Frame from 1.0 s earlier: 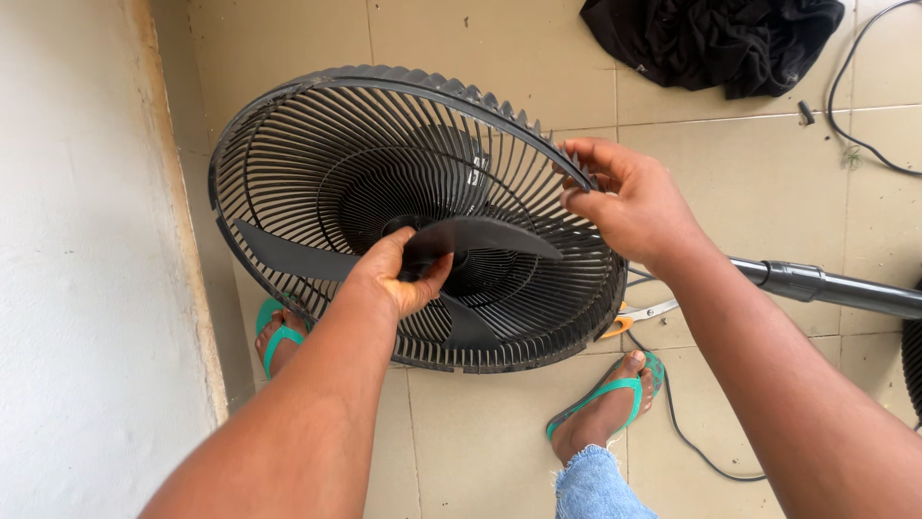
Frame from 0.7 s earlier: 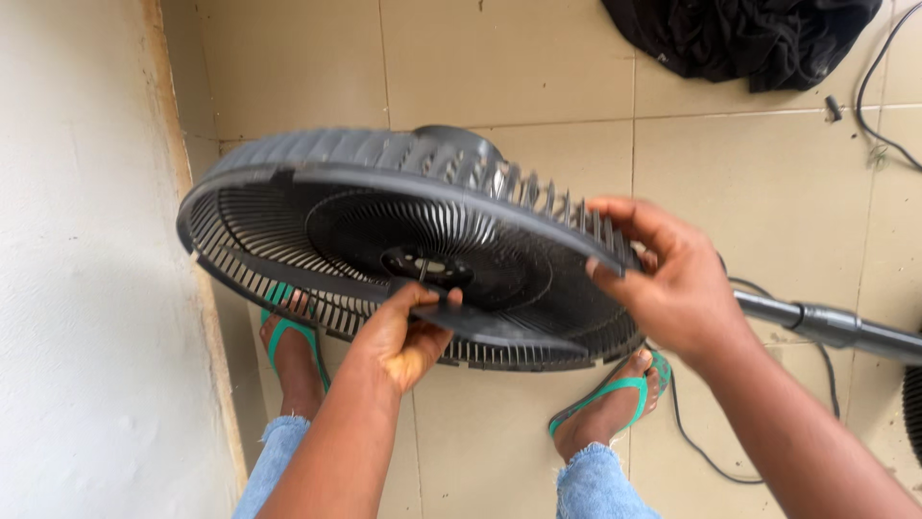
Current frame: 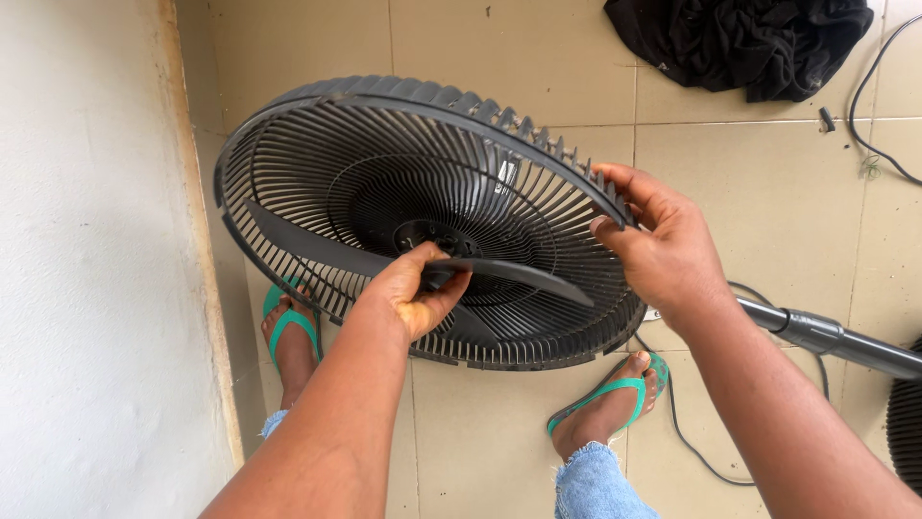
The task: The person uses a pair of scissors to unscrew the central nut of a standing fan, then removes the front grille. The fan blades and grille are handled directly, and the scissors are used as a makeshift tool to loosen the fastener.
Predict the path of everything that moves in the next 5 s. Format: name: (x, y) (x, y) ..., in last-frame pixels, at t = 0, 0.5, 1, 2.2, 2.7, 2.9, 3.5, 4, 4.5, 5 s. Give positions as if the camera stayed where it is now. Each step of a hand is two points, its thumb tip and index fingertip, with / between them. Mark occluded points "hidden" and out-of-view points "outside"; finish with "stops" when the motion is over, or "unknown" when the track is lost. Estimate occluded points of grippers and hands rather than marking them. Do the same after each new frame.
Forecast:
black round fan grille: (429, 223) (430, 227) (430, 228) (424, 248) (430, 252) (426, 250) (430, 253) (389, 287) (362, 306) (340, 290)
black three-blade fan propeller: (429, 271) (423, 278) (420, 272) (416, 290) (425, 288) (426, 285) (433, 286) hidden hidden hidden
black fan stand with motor: (764, 316) (764, 316) (764, 316) (764, 316) (764, 316) (764, 316) (764, 316) (649, 273) (600, 256) (580, 246)
left hand: (442, 249)/(446, 263) (411, 265)/(422, 284) (417, 277)/(417, 300) (439, 301)/(413, 301) (577, 215)/(539, 214) (568, 232)/(555, 237) (554, 254)/(540, 246) (444, 299)/(451, 274) (426, 350)/(452, 309) (429, 345)/(450, 304)
right hand: (595, 229)/(592, 178) (595, 214)/(586, 173) (593, 210)/(586, 174) (588, 300)/(581, 232) (606, 315)/(570, 239) (605, 293)/(582, 235) (593, 250)/(595, 227) (544, 277)/(569, 274) (562, 260)/(597, 268) (544, 253)/(587, 268)

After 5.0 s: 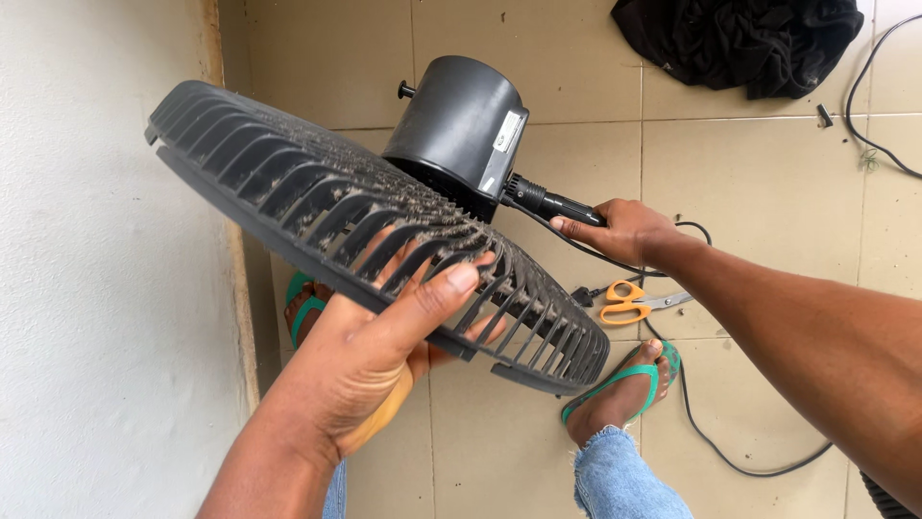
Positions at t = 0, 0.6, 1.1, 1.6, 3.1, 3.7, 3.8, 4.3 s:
black round fan grille: (377, 234) (380, 239) (374, 250) (387, 263) (423, 236) (456, 215) stops
black fan stand with motor: (588, 215) (586, 209) (587, 211) (612, 226) (605, 232) (786, 266) stops
left hand: (459, 276)/(474, 251) (458, 257)/(473, 238) (444, 282)/(460, 251) (374, 375)/(371, 294) (479, 253)/(486, 225) (564, 151)/(550, 151) (568, 153)/(552, 150) (563, 142)/(547, 142)
right hand: (554, 230)/(595, 248) (561, 220)/(602, 238) (567, 223)/(602, 236) (589, 254)/(621, 251) (612, 255)/(611, 228) (723, 363)/(717, 360) (699, 365)/(689, 366) (694, 364)/(684, 370)

